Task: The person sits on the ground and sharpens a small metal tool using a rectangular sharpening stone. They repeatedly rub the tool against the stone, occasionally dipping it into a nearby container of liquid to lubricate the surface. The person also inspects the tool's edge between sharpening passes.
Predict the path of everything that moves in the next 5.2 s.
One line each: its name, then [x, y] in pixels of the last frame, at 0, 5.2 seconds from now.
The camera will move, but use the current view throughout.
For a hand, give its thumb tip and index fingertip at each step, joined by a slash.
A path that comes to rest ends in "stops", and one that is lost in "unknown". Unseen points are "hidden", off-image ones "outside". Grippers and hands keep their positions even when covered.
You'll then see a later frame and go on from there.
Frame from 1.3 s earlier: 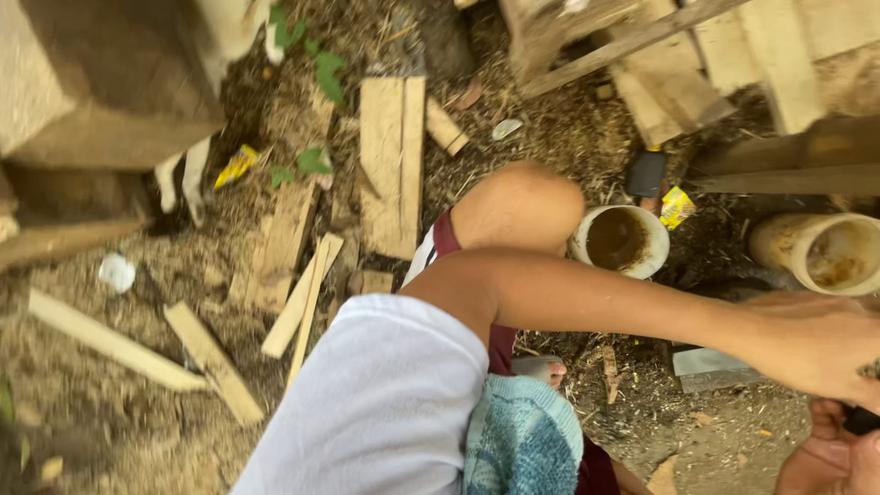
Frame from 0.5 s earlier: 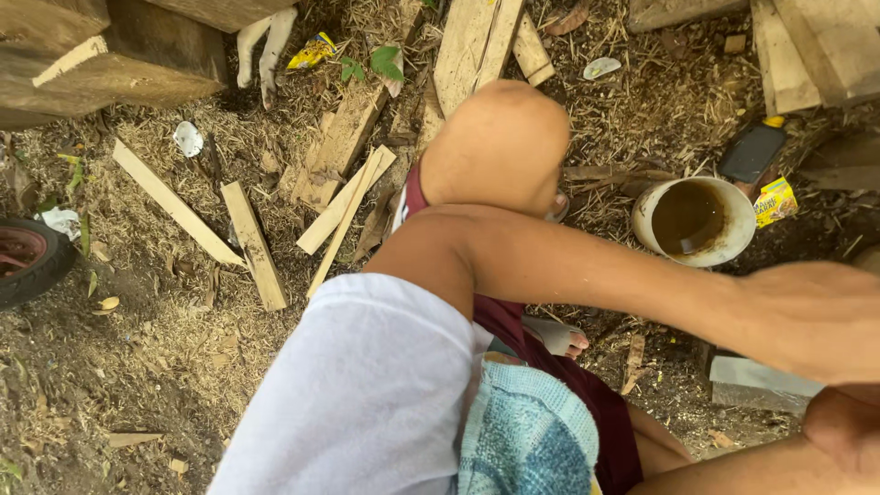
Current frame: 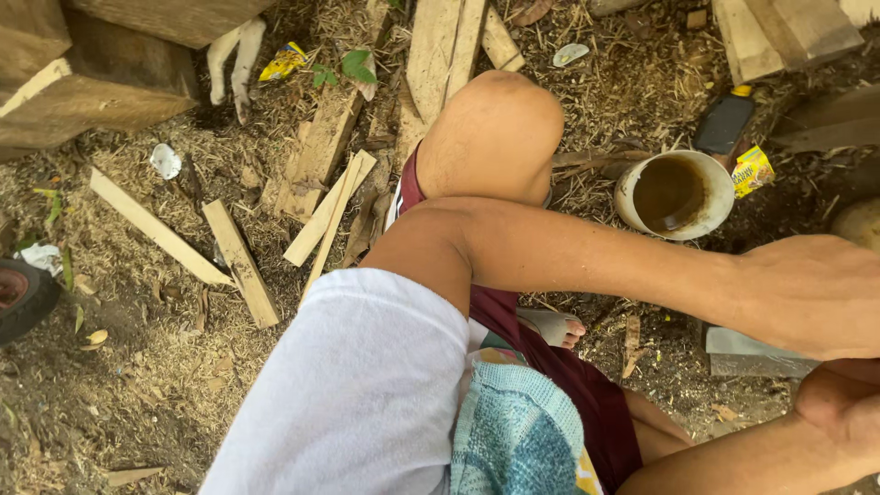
left hand: [873, 342]/[851, 326] outside
right hand: [879, 375]/[847, 338] [691, 54]/[725, 56]

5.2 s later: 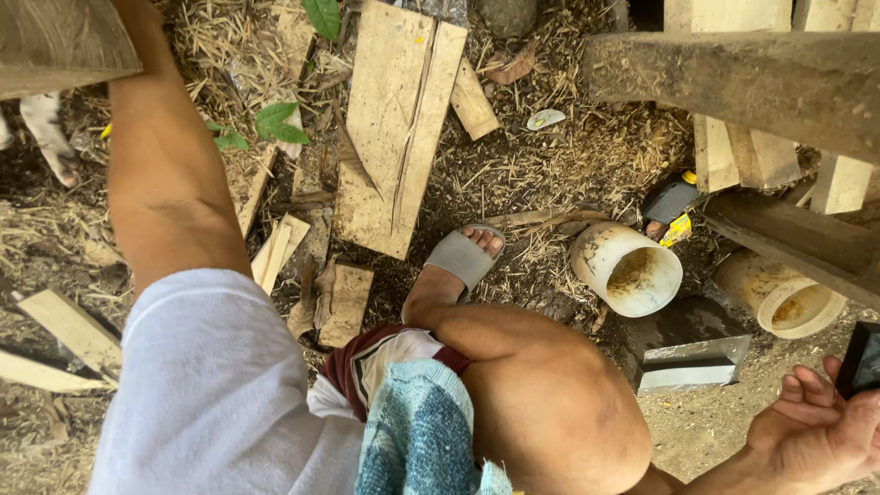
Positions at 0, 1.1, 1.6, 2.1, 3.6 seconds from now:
small dark metal blade: [863, 360] [731, 451] hidden hidden [749, 483]
left hand: outside [659, 378]/[664, 372] unknown
right hand: [866, 395]/[867, 377] [758, 462]/[747, 457] [723, 423]/[707, 403] [722, 448]/[710, 440] outside

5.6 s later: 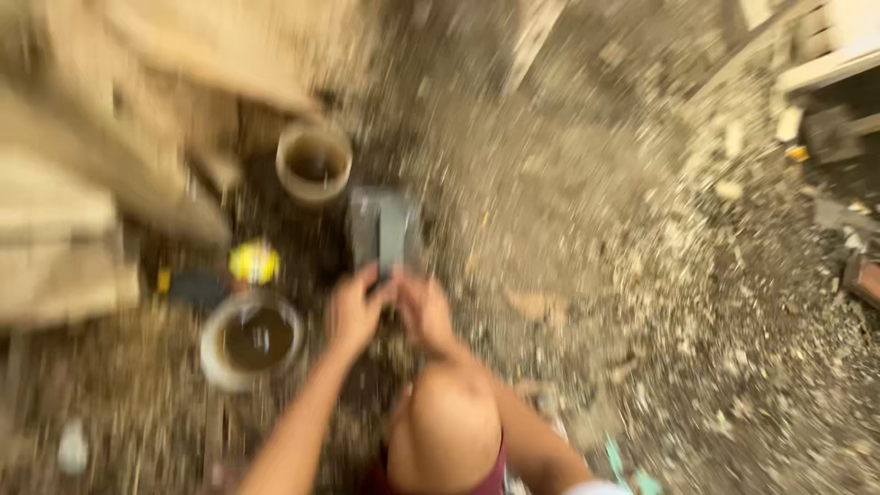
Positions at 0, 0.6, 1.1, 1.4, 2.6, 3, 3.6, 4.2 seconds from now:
small dark metal blade: [381, 286] [368, 262] [381, 228] [398, 255] [413, 229] [414, 215] [422, 264] [429, 239]
left hand: [397, 269]/[378, 246] [382, 268]/[361, 247] [393, 229]/[376, 212] [416, 247]/[398, 225] [426, 255]/[408, 234] [428, 236]/[409, 215] [439, 264]/[420, 242] [440, 245]/[426, 225]
right hand: [404, 265]/[393, 255] [387, 260]/[381, 238] [405, 246]/[397, 237] [414, 257]/[410, 233] [427, 261]/[426, 240] [429, 246]/[428, 222] [435, 267]/[435, 242] [441, 256]/[439, 233]

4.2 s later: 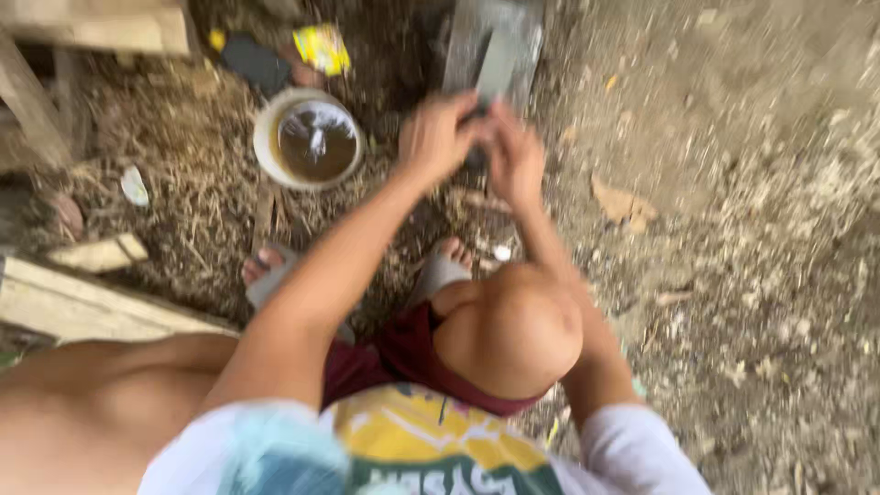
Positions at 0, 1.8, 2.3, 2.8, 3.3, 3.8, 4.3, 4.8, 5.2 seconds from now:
small dark metal blade: [476, 113] [487, 74] [486, 66] [472, 63] [489, 129] [466, 210] [471, 210] [472, 191] [450, 170]
left hand: [490, 123]/[474, 92] [493, 107]/[474, 75] [490, 106]/[471, 72] [483, 97]/[466, 64] [501, 155]/[498, 141] [490, 202]/[484, 183] [486, 203]/[474, 172] [482, 194]/[473, 162] [468, 162]/[455, 128]
right hand: [488, 138]/[491, 107] [496, 115]/[498, 88] [497, 112]/[500, 77] [485, 106]/[489, 73] [496, 164]/[505, 139] [476, 214]/[482, 187] [476, 212]/[482, 182] [477, 200]/[480, 173] [461, 173]/[463, 144]

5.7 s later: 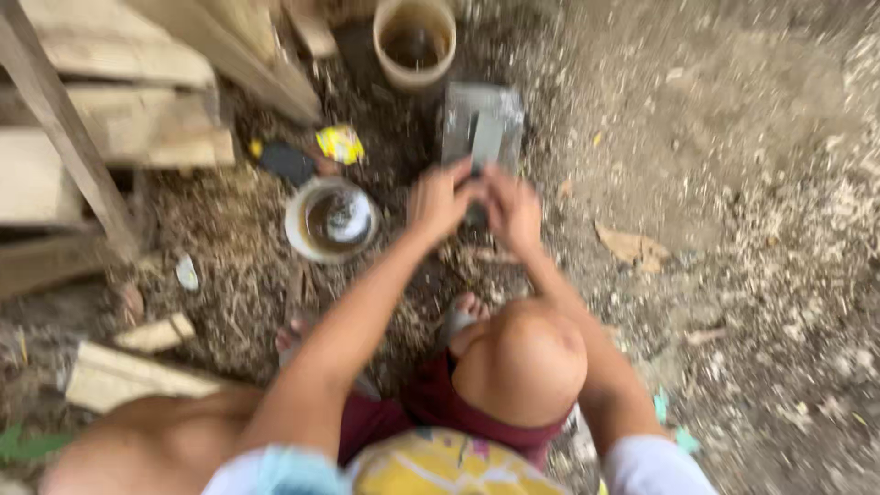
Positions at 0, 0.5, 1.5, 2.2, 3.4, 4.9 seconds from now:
small dark metal blade: [474, 177] [473, 165] [478, 164] [472, 150] [459, 138] [449, 153]
left hand: [487, 185]/[470, 159] [478, 193]/[462, 171] [464, 182]/[442, 132] outside/[747, 470] [253, 264]/[229, 251] [246, 252]/[231, 229]
right hand: [489, 191]/[486, 167] [484, 204]/[483, 177] [497, 192]/[497, 178] [484, 182]/[489, 163] [474, 174]/[476, 154] [454, 187]/[463, 163]

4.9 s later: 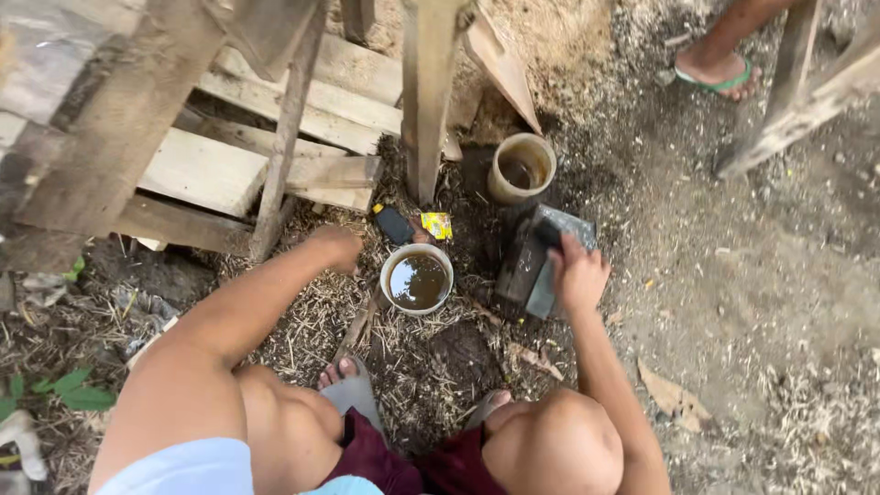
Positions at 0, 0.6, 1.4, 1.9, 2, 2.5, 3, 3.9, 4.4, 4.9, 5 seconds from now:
small dark metal blade: [550, 234] [559, 231] [542, 252] [532, 296] [541, 260] [560, 224] [565, 234] [547, 248] [546, 276] [563, 245] [578, 201]
left hand: [360, 273]/[352, 252] [365, 251]/[354, 236] [353, 282]/[342, 263] [353, 267]/[355, 235] [351, 272]/[347, 251] [346, 268]/[328, 256] [363, 271]/[348, 256] [362, 269]/[351, 256] [362, 260]/[357, 243] [366, 276]/[348, 262] [368, 276]/[352, 260]
right hand: [548, 263]/[560, 245] [559, 268]/[572, 247] [548, 278]/[556, 256] [547, 288]/[556, 263] [549, 277]/[560, 254] [558, 253]/[570, 233] [563, 267]/[576, 248] [558, 268]/[565, 242] [563, 267]/[570, 240] [578, 264]/[580, 237] [579, 243]/[590, 222]

